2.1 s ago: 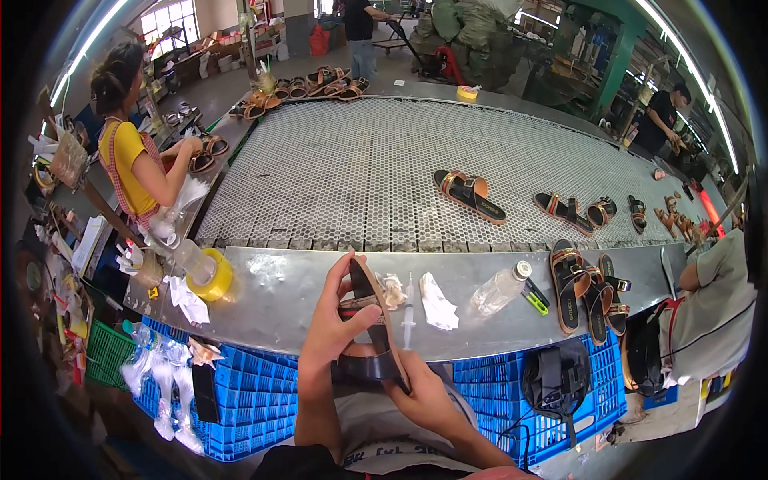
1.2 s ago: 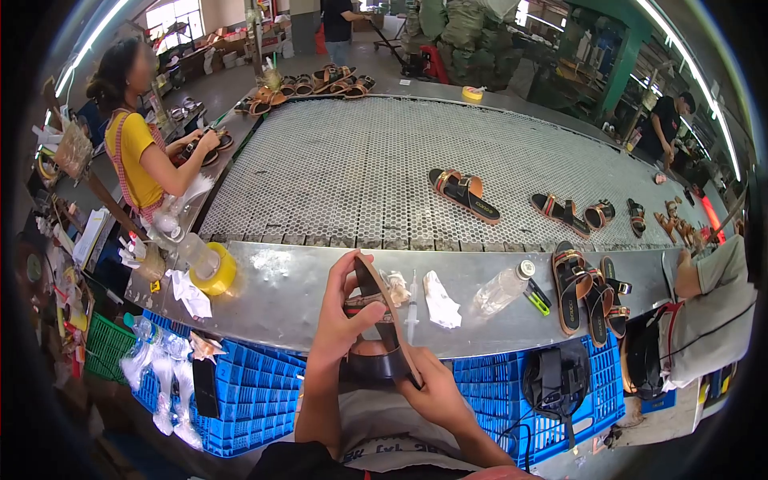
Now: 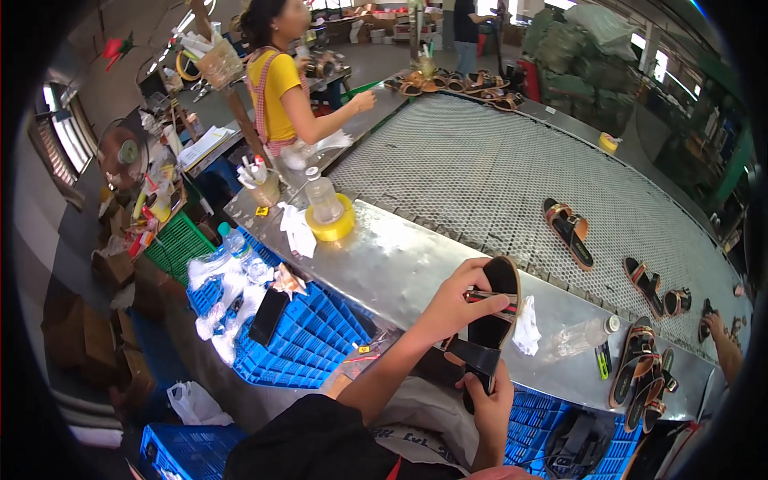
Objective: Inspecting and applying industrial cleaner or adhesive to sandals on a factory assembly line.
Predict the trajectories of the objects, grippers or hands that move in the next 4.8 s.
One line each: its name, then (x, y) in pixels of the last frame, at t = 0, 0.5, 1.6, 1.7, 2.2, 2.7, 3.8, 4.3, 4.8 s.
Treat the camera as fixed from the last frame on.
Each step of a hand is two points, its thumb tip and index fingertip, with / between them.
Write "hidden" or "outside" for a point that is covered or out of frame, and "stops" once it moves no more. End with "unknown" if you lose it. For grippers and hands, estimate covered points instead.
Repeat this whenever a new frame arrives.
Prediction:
black sandal with striped strap: (488, 330) (459, 338) (452, 341) (451, 341) (465, 331) (465, 338) (492, 293) (508, 218) (513, 206)
left hand: (501, 300)/(493, 296) (466, 279)/(477, 274) (457, 278)/(466, 276) (456, 278)/(465, 276) (464, 259)/(482, 257) (455, 261)/(477, 261) (488, 194)/(526, 218) (465, 219)/(481, 235) (541, 243)/(542, 257)
right hand: (467, 376)/(475, 361) (450, 392)/(449, 376) (447, 392)/(446, 376) (446, 393)/(444, 375) (452, 386)/(449, 373) (454, 389)/(448, 373) (496, 389)/(505, 314) (497, 281)/(523, 258) (474, 372)/(473, 357)

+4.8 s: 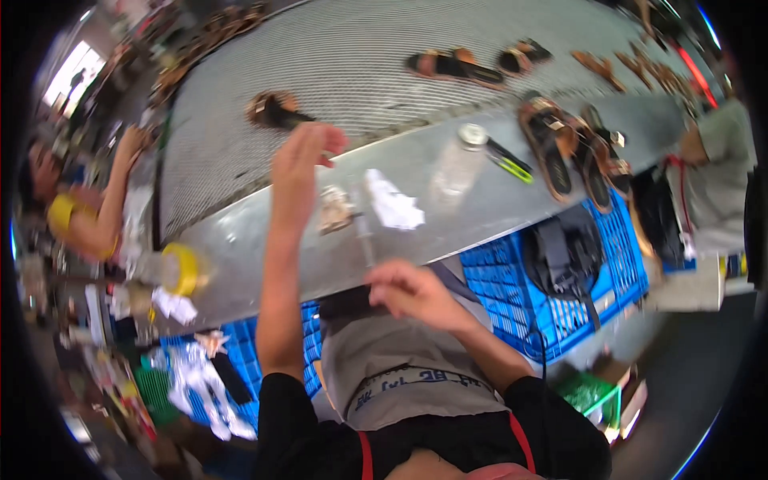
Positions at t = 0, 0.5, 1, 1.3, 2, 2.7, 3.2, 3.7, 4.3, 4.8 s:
black sandal with striped strap: (616, 156) (616, 156) (614, 149) (676, 181) (399, 289) (319, 320) (316, 282) (323, 279) stops
black sandal with striped strap: (454, 67) (454, 67) (454, 67) (454, 67) (454, 67) (454, 67) (454, 67) (370, 76) (291, 66) (291, 66)
black sandal with striped strap: (523, 56) (523, 56) (523, 56) (523, 56) (523, 56) (523, 56) (523, 56) (416, 78) (294, 101) (294, 101)
left hand: (318, 128)/(340, 136) (370, 266)/(375, 268) (378, 327)/(390, 321) (359, 324)/(369, 329) (403, 242)/(413, 181) (318, 262)/(355, 245) (297, 260)/(311, 251) (314, 284)/(318, 279) (319, 279)/(325, 271) (326, 273)/(333, 269)
right hand: (380, 296)/(369, 280) (639, 339)/(630, 339) (615, 143)/(620, 135) (670, 193)/(678, 193) (609, 357)/(630, 341) (587, 172)/(591, 135) (537, 86)/(531, 64) (456, 85)/(448, 80) (372, 91)/(352, 90) (383, 83)/(353, 79)

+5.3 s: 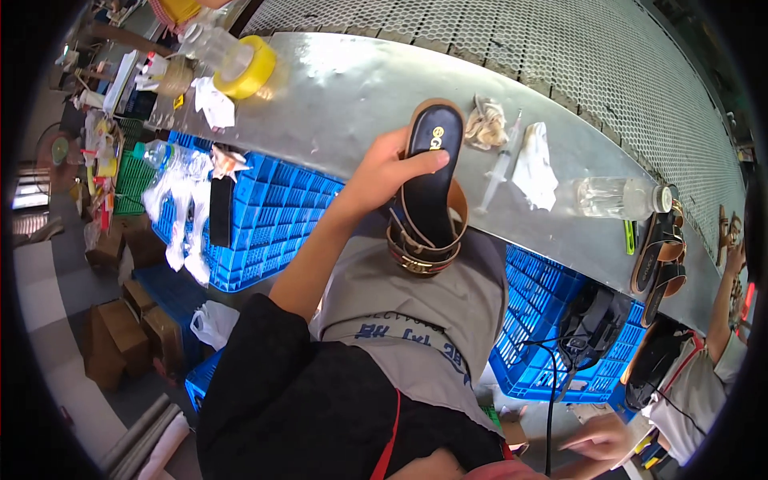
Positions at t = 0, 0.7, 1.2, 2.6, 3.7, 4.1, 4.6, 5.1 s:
black sandal with striped strap: (428, 190) (462, 310) (476, 312) (482, 329) (474, 314) (471, 314) (452, 309) (440, 320)
left hand: (443, 156)/(442, 151) (480, 264)/(492, 258) (490, 259)/(505, 254) (510, 298)/(529, 282) (517, 266)/(531, 261) (513, 268)/(528, 251) (546, 155)/(584, 254) (546, 227)/(501, 313)
right hand: (603, 400)/(596, 389) (500, 274)/(484, 252) (510, 277)/(494, 261) (510, 313)/(507, 271) (503, 292)/(504, 259) (507, 285)/(499, 263) (476, 260)/(462, 250) (454, 261)/(440, 251)

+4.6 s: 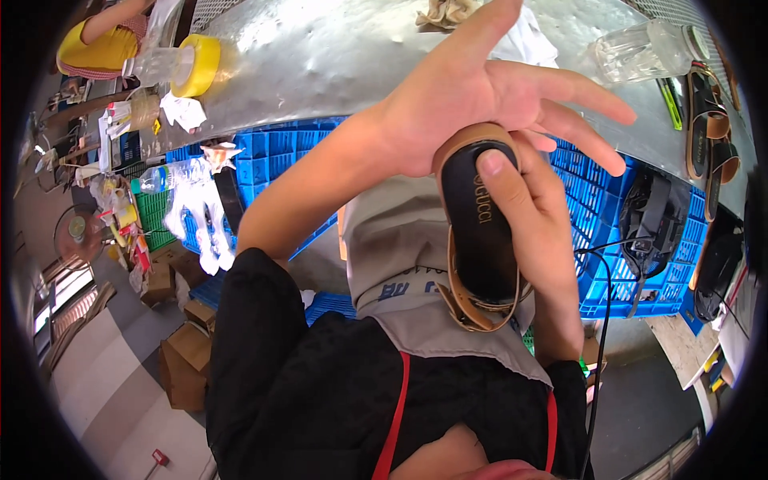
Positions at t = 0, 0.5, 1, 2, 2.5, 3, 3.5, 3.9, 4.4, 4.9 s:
black sandal with striped strap: (482, 228) (469, 246) (470, 229) (485, 231) (492, 249) (496, 245) outside hidden hidden hidden
left hand: outside/(622, 115) (552, 72)/(540, 219) (491, 2)/(587, 150) (495, 1)/(601, 136) (511, 194)/(554, 152) (515, 191)/(552, 162) outside (322, 10)/(352, 49) (295, 96)/(342, 143) (317, 86)/(362, 137)
right hand: (483, 156)/(465, 151) (458, 167)/(441, 162) (462, 145)/(445, 143) (443, 188)/(466, 153) (471, 214)/(490, 162) (482, 207)/(497, 155) (550, 259)/(551, 234) (555, 394)/(547, 378) (684, 201)/(675, 199) (713, 200)/(706, 199)

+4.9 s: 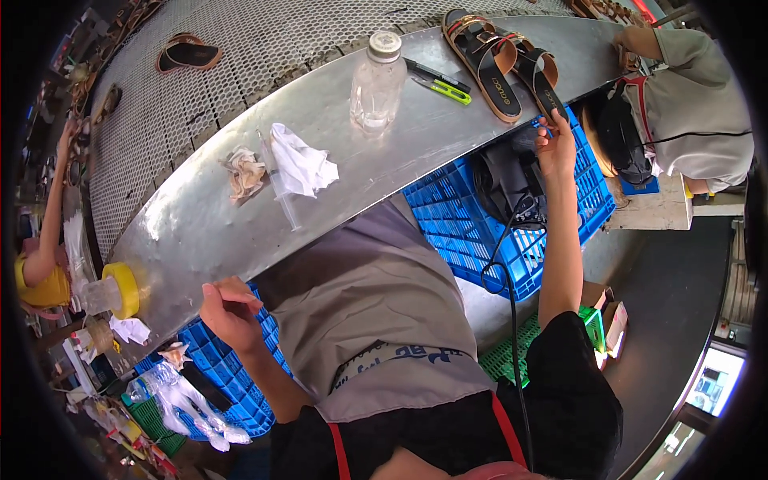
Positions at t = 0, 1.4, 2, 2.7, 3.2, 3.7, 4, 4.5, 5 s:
black sandal with striped strap: (482, 65) (482, 65) (482, 65) (489, 61) (509, 42) (658, 74) (543, 274) (272, 338) (310, 342)
black sandal with striped strap: (538, 77) (538, 77) (538, 77) (539, 82) (513, 65) (619, 128) (543, 317) (324, 336) (324, 336)
left hand: (200, 286)/(247, 303) (214, 265)/(254, 278) (219, 261)/(258, 275) (224, 256)/(262, 272) (230, 255)/(266, 269) (307, 262)/(356, 273) (392, 357)/(444, 273) (234, 316)/(296, 305) (293, 305)/(296, 278)
right hand: (556, 108)/(552, 113) (553, 113)/(549, 120) (533, 116)/(522, 127) (508, 110)/(524, 101) (560, 74)/(552, 73) (712, 163)/(702, 145) (683, 202)/(662, 158) (662, 199)/(634, 185) (434, 322)/(426, 324)

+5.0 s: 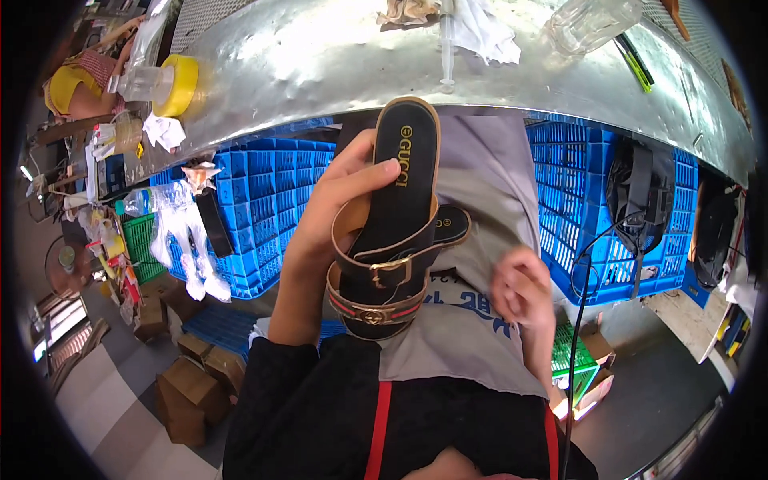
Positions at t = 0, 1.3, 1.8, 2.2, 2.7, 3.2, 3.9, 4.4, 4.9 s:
black sandal with striped strap: (390, 218) (452, 212) (463, 217) (450, 229) (456, 231) (441, 232) (463, 246) (451, 255) (454, 253)
left hand: (397, 163)/(409, 139) (446, 141)/(466, 136) (464, 130)/(485, 130) (459, 124)/(482, 129) (464, 131)/(482, 138) (463, 119)/(488, 131) (468, 173)/(492, 149) (461, 180)/(479, 160) (476, 174)/(488, 163)
right hand: (514, 276)/(502, 274) (473, 157)/(454, 152) (490, 143)/(466, 136) (481, 140)/(456, 135) (481, 147)/(459, 139) (481, 138)/(459, 132) (490, 199)/(467, 162) (470, 215)/(457, 171) (478, 210)/(466, 168)

